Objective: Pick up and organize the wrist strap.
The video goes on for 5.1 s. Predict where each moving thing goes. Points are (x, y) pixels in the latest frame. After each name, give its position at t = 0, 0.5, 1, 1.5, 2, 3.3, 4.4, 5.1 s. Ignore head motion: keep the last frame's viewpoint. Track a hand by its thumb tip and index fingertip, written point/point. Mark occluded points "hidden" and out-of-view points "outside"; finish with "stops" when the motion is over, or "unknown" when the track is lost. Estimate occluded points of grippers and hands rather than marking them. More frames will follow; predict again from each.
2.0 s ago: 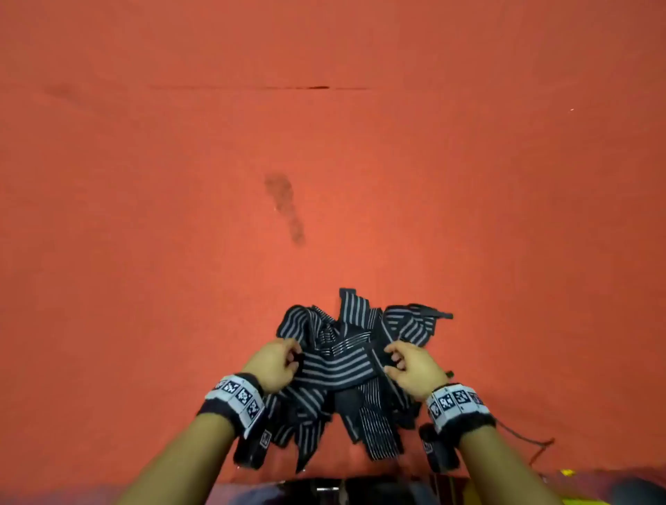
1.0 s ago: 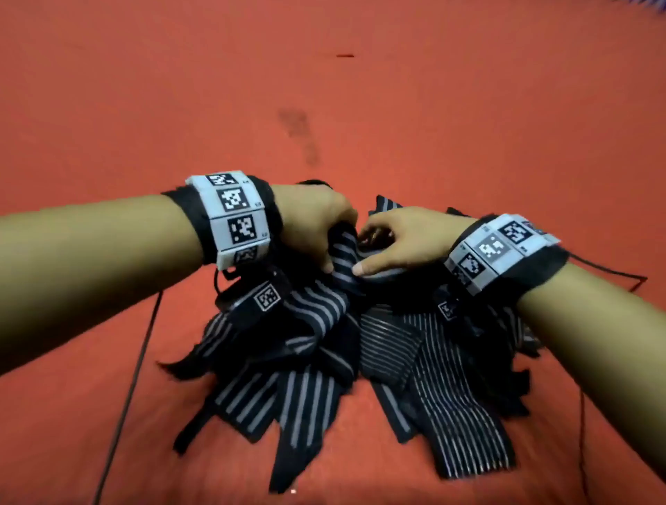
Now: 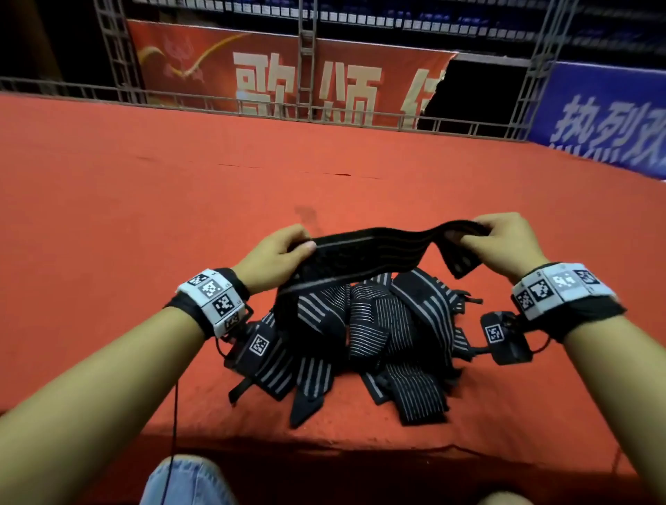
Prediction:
black wrist strap with grey stripes: (338, 258) (314, 275) (349, 289) (312, 324) (320, 328) (335, 314) (358, 237) (195, 308)
left hand: (312, 246)/(309, 253) (305, 247)/(299, 234) (343, 304)/(353, 287) (353, 358)/(367, 348) (257, 344)/(264, 323) (297, 251)/(290, 264) (306, 299)/(310, 302) (150, 346)/(143, 335)
right hand: (456, 236)/(462, 244) (373, 274)/(360, 256) (384, 285)/(374, 246) (341, 328)/(345, 317) (367, 322)/(353, 304) (334, 281)/(331, 264) (419, 144)/(428, 129) (269, 234)/(267, 223)

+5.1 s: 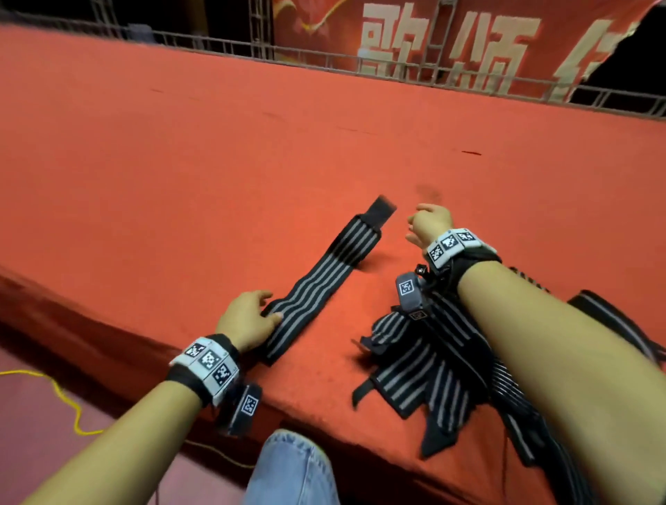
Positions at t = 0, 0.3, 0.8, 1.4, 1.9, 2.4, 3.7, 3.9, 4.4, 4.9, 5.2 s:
black wrist strap with grey stripes: (321, 283) (310, 295) stops
black wrist strap with grey stripes: hidden hidden hidden (485, 333) (542, 311) (632, 308) (514, 357) (516, 369) (547, 358) (593, 366) (601, 384)
black striped wrist strap with velcro patch: (450, 380) (450, 380) (451, 363) (439, 318) (435, 313) stops
left hand: (281, 315)/(274, 301) (391, 322)/(383, 303) (457, 339)/(457, 311) (478, 251)/(481, 242) (534, 278)/(516, 254) (542, 347)/(535, 356) (518, 292)/(525, 317) (537, 382)/(534, 333) (458, 344)/(454, 299) (573, 331)/(582, 331) (646, 364)/(647, 335)
right hand: (412, 220)/(409, 206) (463, 247)/(460, 237) (477, 363)/(471, 319) (476, 362)/(478, 304) (551, 302)/(552, 289) outside (521, 346)/(523, 308) (531, 340)/(534, 328) (638, 325)/(641, 323) (607, 357)/(646, 330) (599, 356)/(605, 341)

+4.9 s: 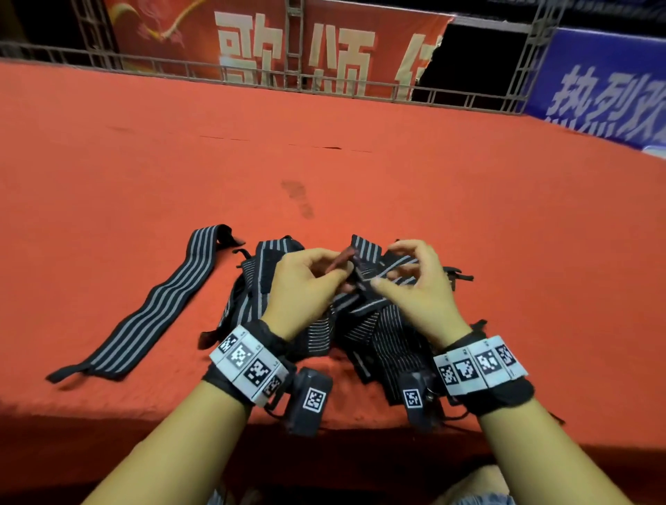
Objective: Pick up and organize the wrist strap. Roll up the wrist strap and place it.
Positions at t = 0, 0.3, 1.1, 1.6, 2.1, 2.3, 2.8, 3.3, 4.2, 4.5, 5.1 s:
black wrist strap with grey stripes: (164, 302) (164, 302) (164, 302) (164, 302) (164, 302) (164, 302) (164, 302) (175, 302) (207, 233) (287, 263) (300, 301)
black wrist strap with grey stripes: (364, 286) (368, 298) (398, 263) (433, 231) (456, 164) (462, 150) (356, 204) (303, 257) (297, 246) (329, 240) (342, 302)
left hand: (347, 265)/(352, 263) (381, 273)/(381, 253) (382, 319)/(373, 288) (341, 301)/(334, 257) (438, 268)/(441, 236) (428, 260)/(435, 254) (304, 284)/(309, 281) (211, 259)/(204, 254) (229, 169)/(215, 139) (304, 189)/(307, 170) (332, 255)/(335, 247)
right hand: (374, 278)/(387, 251) (372, 279)/(369, 266) (417, 234)/(418, 225) (483, 185)/(480, 168) outside outside (418, 123)/(410, 106) (321, 205)/(316, 197) (320, 182)/(311, 177) (357, 192)/(348, 193) (348, 268)/(337, 254)

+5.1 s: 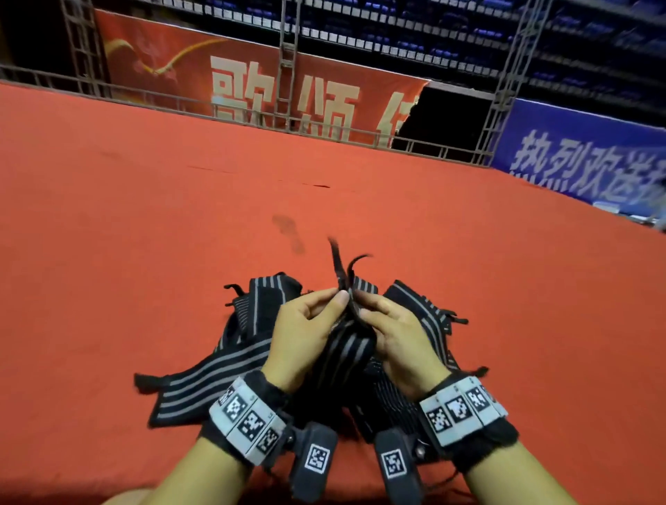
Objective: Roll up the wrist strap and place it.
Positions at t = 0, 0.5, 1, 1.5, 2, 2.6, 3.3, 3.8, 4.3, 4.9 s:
black wrist strap with grey stripes: (312, 349) (312, 343) (323, 363) (336, 384) (336, 389) (353, 384) (354, 397) (347, 380) (370, 289) (392, 183)
black wrist strap with grey stripes: (352, 349) (335, 337) (373, 334) (366, 360) (353, 370) (364, 373) (361, 394) (352, 375) (363, 280) (379, 189)
left hand: (343, 296)/(345, 288) (316, 294)/(322, 294) (312, 306)/(317, 305) (343, 332)/(357, 328) (340, 325)/(334, 335) (347, 340)/(357, 325) (355, 343)/(353, 355) (347, 303)/(344, 335) (368, 291)/(370, 266) (343, 304)/(343, 282)
right hand: (358, 310)/(347, 295) (337, 314)/(336, 302) (387, 310)/(386, 283) (376, 320)/(378, 313) (356, 331)/(375, 309) (376, 322)/(393, 306) (361, 323)/(358, 319) (350, 345)/(346, 349) (412, 207)/(395, 206) (479, 11)/(458, 16)

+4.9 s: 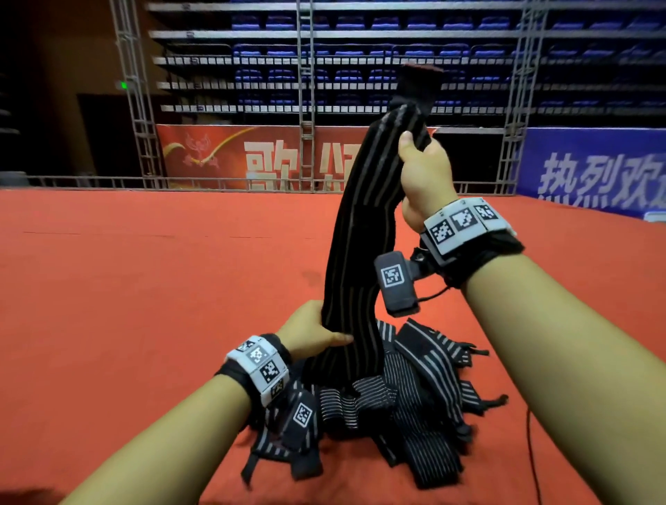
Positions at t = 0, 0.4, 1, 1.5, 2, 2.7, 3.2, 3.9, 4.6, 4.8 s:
black wrist strap with grey stripes: (357, 250) (360, 263) (361, 331) (349, 382) (361, 385) (357, 388) (354, 383) (360, 363) stops
black wrist strap with grey stripes: (361, 250) (362, 263) (362, 331) (350, 382) (363, 385) (358, 388) (355, 383) (362, 362) stops
left hand: (349, 338)/(348, 321) (338, 344)/(349, 328) (325, 344)/(335, 322) (346, 347)/(350, 343) (361, 357)/(368, 363) (358, 347)/(368, 364) (352, 350)/(348, 331) (357, 366)/(360, 342) (351, 350)/(349, 322) (353, 356)/(346, 320)
right hand: (403, 135)/(393, 136) (394, 149)/(387, 152) (367, 266)/(365, 259) (353, 336)/(351, 324) (374, 341)/(367, 326) (365, 354)/(363, 334) (357, 359)/(353, 343) (366, 347)/(367, 330) (360, 357)/(361, 342) (362, 355)/(365, 327)

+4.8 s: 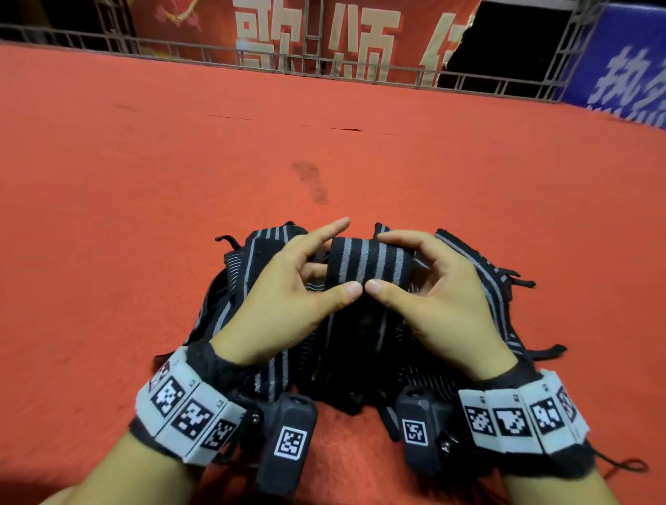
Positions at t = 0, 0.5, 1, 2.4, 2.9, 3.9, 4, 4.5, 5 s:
black wrist strap with grey stripes: (364, 292) (378, 283) (368, 293) (364, 291) (378, 275) (367, 280) (369, 275) (356, 279) (375, 279)
black wrist strap with grey stripes: (365, 292) (379, 283) (369, 293) (365, 291) (379, 275) (367, 280) (369, 275) (356, 279) (375, 279)
left hand: (353, 284)/(347, 220) (374, 304)/(378, 275) (356, 270)/(370, 256) (350, 278)/(360, 253) (357, 305)/(369, 268) (348, 279)/(342, 221) (349, 274)/(355, 238) (345, 265)/(345, 252) (359, 265)/(353, 224)
right hand: (369, 284)/(380, 236) (387, 278)/(392, 230) (372, 291)/(370, 257) (388, 286)/(383, 265) (400, 262)/(418, 223) (381, 283)/(391, 232) (385, 274)/(404, 227) (371, 300)/(387, 283) (388, 289)/(392, 236)

